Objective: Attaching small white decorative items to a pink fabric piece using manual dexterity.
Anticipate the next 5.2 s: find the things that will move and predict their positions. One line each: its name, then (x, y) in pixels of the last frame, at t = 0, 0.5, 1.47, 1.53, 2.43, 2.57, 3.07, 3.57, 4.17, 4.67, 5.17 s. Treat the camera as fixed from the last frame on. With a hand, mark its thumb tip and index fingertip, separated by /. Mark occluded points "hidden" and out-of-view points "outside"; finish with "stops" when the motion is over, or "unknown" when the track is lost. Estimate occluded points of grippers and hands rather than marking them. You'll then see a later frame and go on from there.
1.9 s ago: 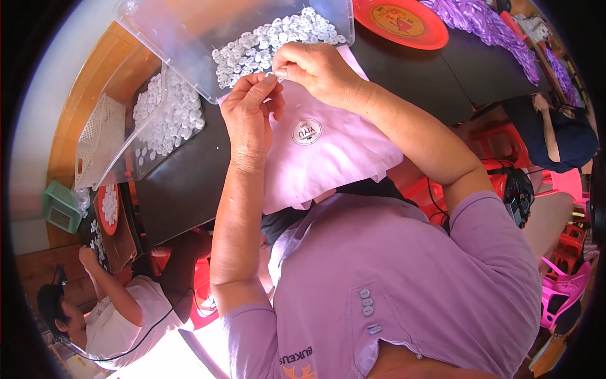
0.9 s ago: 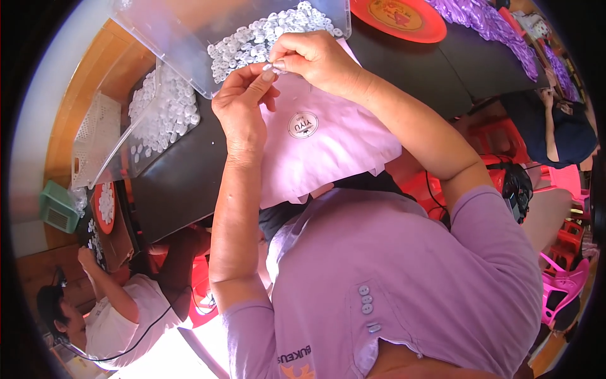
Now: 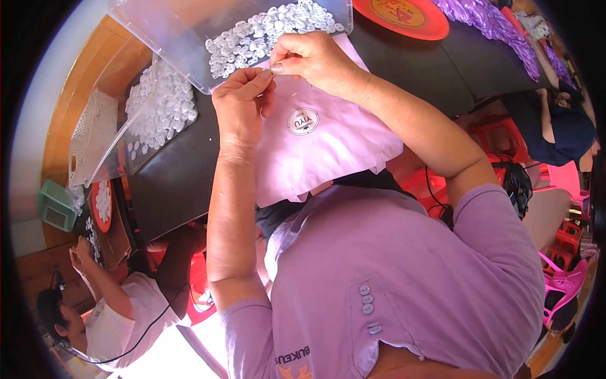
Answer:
small white plastic button piece: (269, 70) (290, 10) hidden hidden hidden hidden hidden hidden hidden hidden hidden
small white plastic button piece: hidden hidden hidden hidden (265, 45) (265, 46) (259, 56) (263, 61) (270, 55) (367, 46) (366, 44)
left hand: (267, 71)/(269, 74) (242, 70)/(247, 71) (215, 68)/(220, 65) (216, 67)/(222, 63) (245, 64)/(247, 64) (249, 64)/(251, 64) (255, 64)/(258, 66) (260, 66)/(263, 70) (251, 64)/(262, 66) (257, 68)/(265, 70) (264, 67)/(271, 72)
right hand: (275, 66)/(277, 65) (292, 15)/(290, 21) (251, 91)/(249, 83) (248, 94)/(247, 86) (264, 43)/(266, 48) (266, 44)/(267, 49) (261, 51)/(262, 57) (265, 58)/(269, 66) (272, 52)/(278, 63) (371, 46)/(381, 47) (368, 47)/(380, 48)

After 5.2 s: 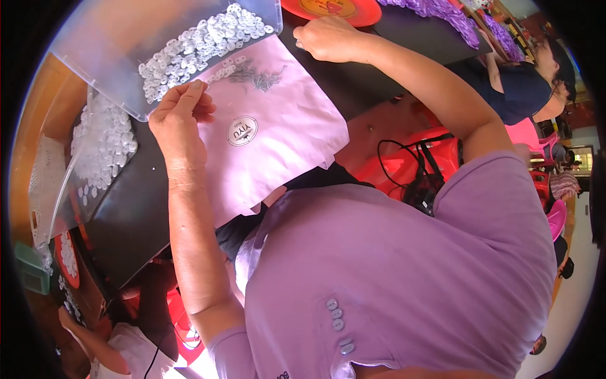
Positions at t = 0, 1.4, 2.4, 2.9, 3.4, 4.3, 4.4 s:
small white plastic button piece: (297, 43) (217, 82) (187, 104) hidden hidden hidden hidden
left hand: (195, 82)/(204, 86) (232, 87)/(216, 80) (191, 111)/(186, 102) (238, 102)/(233, 96) (236, 96)/(235, 95) (226, 93)/(223, 91) (223, 93)/(219, 91)
right hand: (300, 45)/(312, 43) (222, 74)/(227, 86) (226, 69)/(228, 68) (226, 61)/(227, 61) (225, 57)/(228, 59) (228, 53)/(231, 51) (229, 54)/(230, 52)

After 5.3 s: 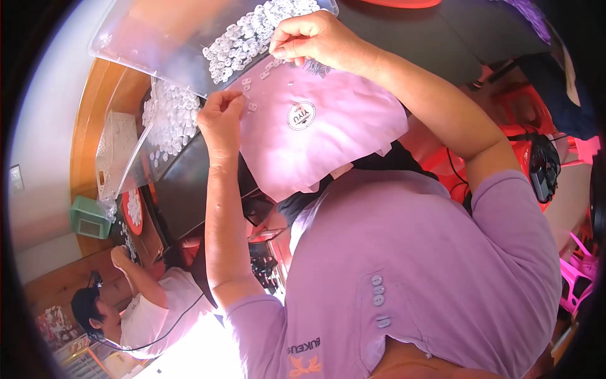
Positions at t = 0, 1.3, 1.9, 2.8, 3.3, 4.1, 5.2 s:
small white plastic button piece: hidden (243, 51) (249, 56) (253, 65) (255, 69) (257, 68) hidden
left hand: (241, 98)/(240, 97) (240, 56)/(253, 59) (250, 63)/(253, 64) (252, 66)/(256, 67) (255, 70)/(256, 72) (257, 70)/(263, 74) (257, 65)/(261, 69)
right hand: (277, 52)/(277, 54) (250, 50)/(250, 50) (254, 55)/(252, 55) (264, 56)/(261, 58) (264, 62)/(262, 63) (267, 66)/(266, 68) (263, 35)/(260, 37)

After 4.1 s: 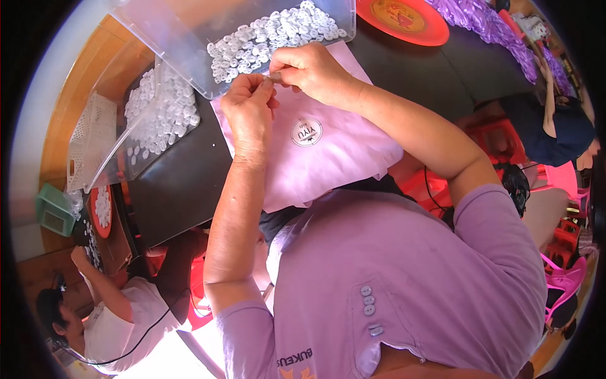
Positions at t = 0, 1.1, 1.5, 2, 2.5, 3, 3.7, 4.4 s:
small white plastic button piece: hidden hidden hidden (245, 92) (264, 54) (260, 62) (259, 67) (365, 62)
left hand: (268, 77)/(271, 82) (267, 73)/(269, 77) (232, 74)/(234, 74) (228, 76)/(238, 72) (253, 70)/(256, 72) (256, 72)/(259, 73) (258, 71)/(263, 78) (264, 73)/(270, 77)
right hand: (279, 76)/(277, 77) (272, 44)/(268, 45) (256, 60)/(259, 55) (262, 112)/(263, 109) (264, 53)/(277, 65) (263, 60)/(273, 69) (261, 66)/(269, 77) (366, 63)/(379, 62)

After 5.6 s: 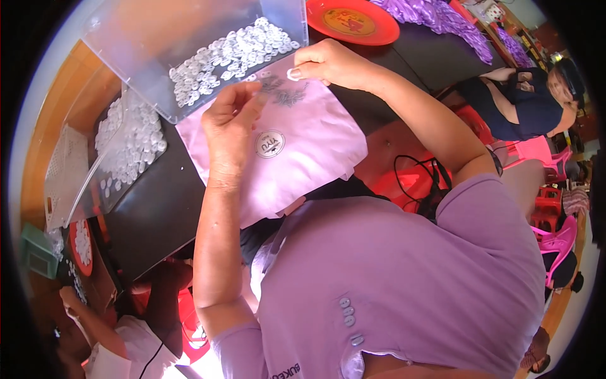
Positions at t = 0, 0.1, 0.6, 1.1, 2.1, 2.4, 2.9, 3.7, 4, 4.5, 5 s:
small white plastic button piece: (292, 74) (268, 89) (250, 95) (149, 103) hidden hidden hidden hidden hidden hidden hidden
left hand: (263, 98)/(259, 88) (273, 102)/(264, 82) (260, 101)/(245, 88) (162, 104)/(147, 104) (278, 112)/(271, 111) (270, 109)/(268, 107) (264, 110)/(262, 108) (269, 112)/(269, 109) (266, 108)/(263, 107) (239, 102)/(245, 106) (203, 123)/(199, 120)
right hand: (294, 77)/(310, 76) (270, 88)/(286, 95) (250, 90)/(261, 99) (254, 71)/(261, 81) (248, 63)/(260, 69) (256, 56)/(262, 60) (272, 82)/(267, 82) (268, 80)/(262, 80) (265, 76)/(263, 74) (255, 103)/(247, 100) (254, 120)/(257, 114)

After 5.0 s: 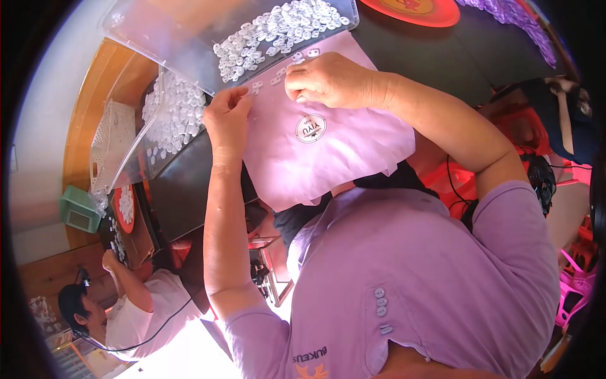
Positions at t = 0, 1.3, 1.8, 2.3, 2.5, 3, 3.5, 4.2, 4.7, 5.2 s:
left hand: (250, 97)/(246, 94) (279, 73)/(280, 70) (280, 74)/(283, 72) (284, 75)/(284, 74) (286, 76)/(284, 74) (284, 78)/(281, 74) (286, 78)/(283, 76) (288, 76)/(293, 80) stops
right hand: (301, 98)/(305, 92) (295, 65)/(295, 62) (293, 66)/(296, 63) (295, 67)/(299, 64) (296, 66)/(299, 65) (293, 67)/(295, 70) (294, 69)/(296, 71) (292, 71)/(298, 73) (293, 65)/(298, 62) (295, 71)/(300, 71)

